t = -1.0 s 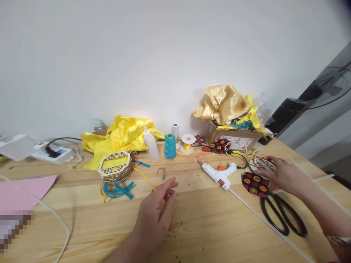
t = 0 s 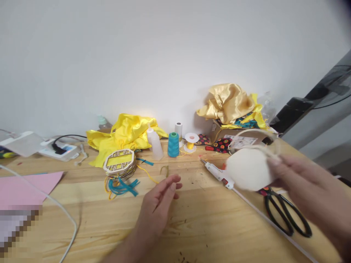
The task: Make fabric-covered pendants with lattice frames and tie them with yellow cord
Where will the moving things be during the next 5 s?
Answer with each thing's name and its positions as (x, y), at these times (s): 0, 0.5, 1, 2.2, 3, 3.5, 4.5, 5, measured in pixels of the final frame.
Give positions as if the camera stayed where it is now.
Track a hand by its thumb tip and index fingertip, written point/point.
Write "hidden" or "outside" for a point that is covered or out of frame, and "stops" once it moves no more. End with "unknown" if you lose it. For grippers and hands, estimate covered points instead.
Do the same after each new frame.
plain scalloped wooden plate: (250, 169) (171, 194) (186, 186) (179, 215) (190, 201) (189, 191) stops
wooden lattice frame: (215, 171) (176, 176) (190, 168) (169, 199) (177, 207) stops
thin wooden ring: (253, 143) (173, 173) (154, 173) (156, 189) stops
short scrap of golden cord: (165, 169) (165, 169) (165, 169) hidden (152, 163) (179, 176) (181, 151) hidden
left hand: (175, 183)/(179, 177) (169, 176)/(172, 174) (151, 165)/(150, 162) (153, 170)/(156, 161) (150, 164)/(151, 161) (172, 181)/(177, 178) (132, 163)/(131, 154) (164, 181)/(166, 177)
right hand: (265, 160)/(258, 169) (182, 180)/(179, 182) (195, 170)/(190, 166) (183, 246)/(170, 199) (191, 184)/(183, 179) (192, 184)/(186, 161) (185, 153)/(179, 151) (192, 175)/(186, 170)

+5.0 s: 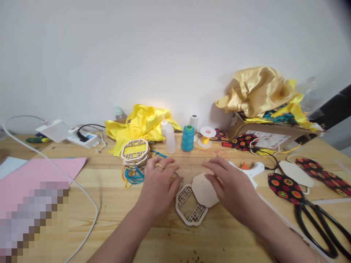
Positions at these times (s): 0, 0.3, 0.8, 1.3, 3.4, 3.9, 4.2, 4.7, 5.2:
plain scalloped wooden plate: (206, 189) (205, 189) (208, 174) (166, 159) (166, 161) (166, 161) (175, 165) (193, 173) (171, 155)
thin wooden ring: (167, 181) (167, 178) (159, 175) stops
left hand: (178, 175)/(180, 171) (174, 178)/(179, 171) (182, 170)/(188, 170) (159, 157)/(159, 154) (158, 158)/(159, 155) (159, 158)/(160, 155) (168, 162)/(168, 156) (180, 166)/(185, 166) (164, 159)/(165, 160)
right hand: (210, 173)/(202, 166) (202, 200)/(201, 168) (205, 192)/(209, 154) (202, 187)/(200, 185) unknown

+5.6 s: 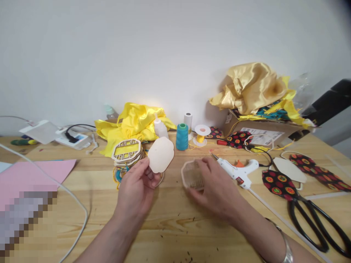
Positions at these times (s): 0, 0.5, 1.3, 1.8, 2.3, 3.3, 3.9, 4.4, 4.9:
plain scalloped wooden plate: (161, 155) (159, 156) (167, 159) (177, 168) (174, 166) (166, 161) (166, 161) (165, 160) (173, 166)
wooden lattice frame: (195, 176) (178, 204) (181, 181) (181, 181) (181, 181) (181, 181) (183, 179) (176, 196) (190, 176)
left hand: (152, 159)/(154, 160) (151, 158)/(151, 161) (157, 160)/(158, 161) (161, 162)/(165, 165) (160, 162)/(163, 165) (155, 160)/(156, 161) (155, 159)/(157, 159) (153, 158)/(154, 160) (158, 161)/(162, 163)
right hand: (192, 187)/(194, 164) (183, 217)/(179, 191) (199, 166)/(197, 169) (198, 156)/(196, 163) (194, 163)/(191, 168) (194, 213)/(198, 221) (181, 188)/(186, 165) (180, 209)/(180, 183) (189, 183)/(192, 165)

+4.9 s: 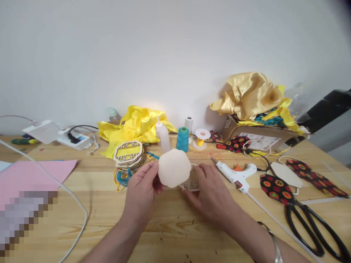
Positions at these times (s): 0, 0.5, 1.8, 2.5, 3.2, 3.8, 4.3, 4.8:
plain scalloped wooden plate: (174, 168) (188, 183) (187, 189) (192, 218) (192, 218) (192, 218) (192, 218) (193, 204)
translucent glue tube: (163, 137) (163, 137) (163, 137) (163, 137) (158, 142) (182, 174) (207, 181) (248, 172)
left hand: (160, 163)/(164, 165) (174, 171)/(179, 173) (183, 181)/(186, 177) (168, 166)/(166, 181) (155, 168)/(153, 168) (186, 186)/(184, 173) (196, 211)/(193, 186) (197, 226)/(195, 193)
right hand: (190, 185)/(192, 168) (195, 171)/(192, 179) (192, 206)/(184, 171) (189, 186)/(189, 193) (163, 142)/(164, 140) (200, 173)/(196, 153) (214, 187)/(201, 176) (230, 167)/(241, 155)

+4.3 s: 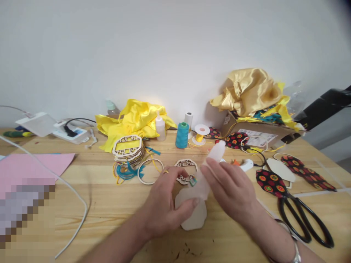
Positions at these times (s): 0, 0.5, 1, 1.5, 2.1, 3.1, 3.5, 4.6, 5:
plain scalloped wooden plate: (191, 209) (192, 196) (189, 190) (193, 192) (194, 195) (179, 160) (177, 158) (114, 135) (105, 135)
translucent glue tube: (207, 172) (246, 165) (237, 155) (219, 169) (213, 173) (236, 154) (236, 156) (184, 144) (170, 143)
left hand: (195, 202)/(192, 179) (195, 217)/(194, 186) (193, 214)/(187, 169) (195, 218)/(185, 164) (193, 210)/(185, 160) (170, 159)/(180, 159) (167, 157)/(179, 156) (90, 145)/(127, 127) (78, 145)/(118, 126)
right hand: (213, 179)/(200, 169) (229, 160)/(240, 149) (223, 160)/(227, 147) (208, 174)/(211, 172) (202, 179)/(205, 174) (243, 150)/(244, 147) (243, 151)/(240, 148) (173, 160)/(185, 130) (157, 144)/(159, 134)

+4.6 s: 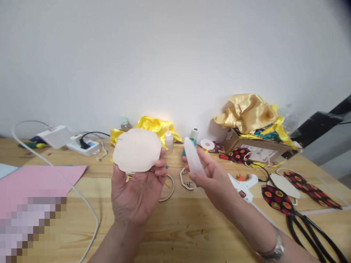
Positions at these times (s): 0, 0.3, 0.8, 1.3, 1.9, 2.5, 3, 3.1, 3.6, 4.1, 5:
plain scalloped wooden plate: (137, 150) (129, 151) (141, 153) (156, 157) (196, 191) (189, 190) (190, 191) (190, 191) (192, 194) (190, 192) (188, 186)
translucent glue tube: (194, 159) (179, 157) hidden hidden (173, 149) stops
left hand: (120, 160)/(147, 143) (111, 159)/(140, 142) (124, 160)/(146, 145) (142, 162)/(159, 148) (198, 190)/(203, 187) (201, 193)/(203, 190) (198, 196)/(202, 198) (198, 196)/(202, 198) (200, 201)/(202, 208) (200, 194)/(202, 198) (197, 186)/(197, 180)
right hand: (189, 175)/(196, 146) (170, 158)/(171, 149) unknown

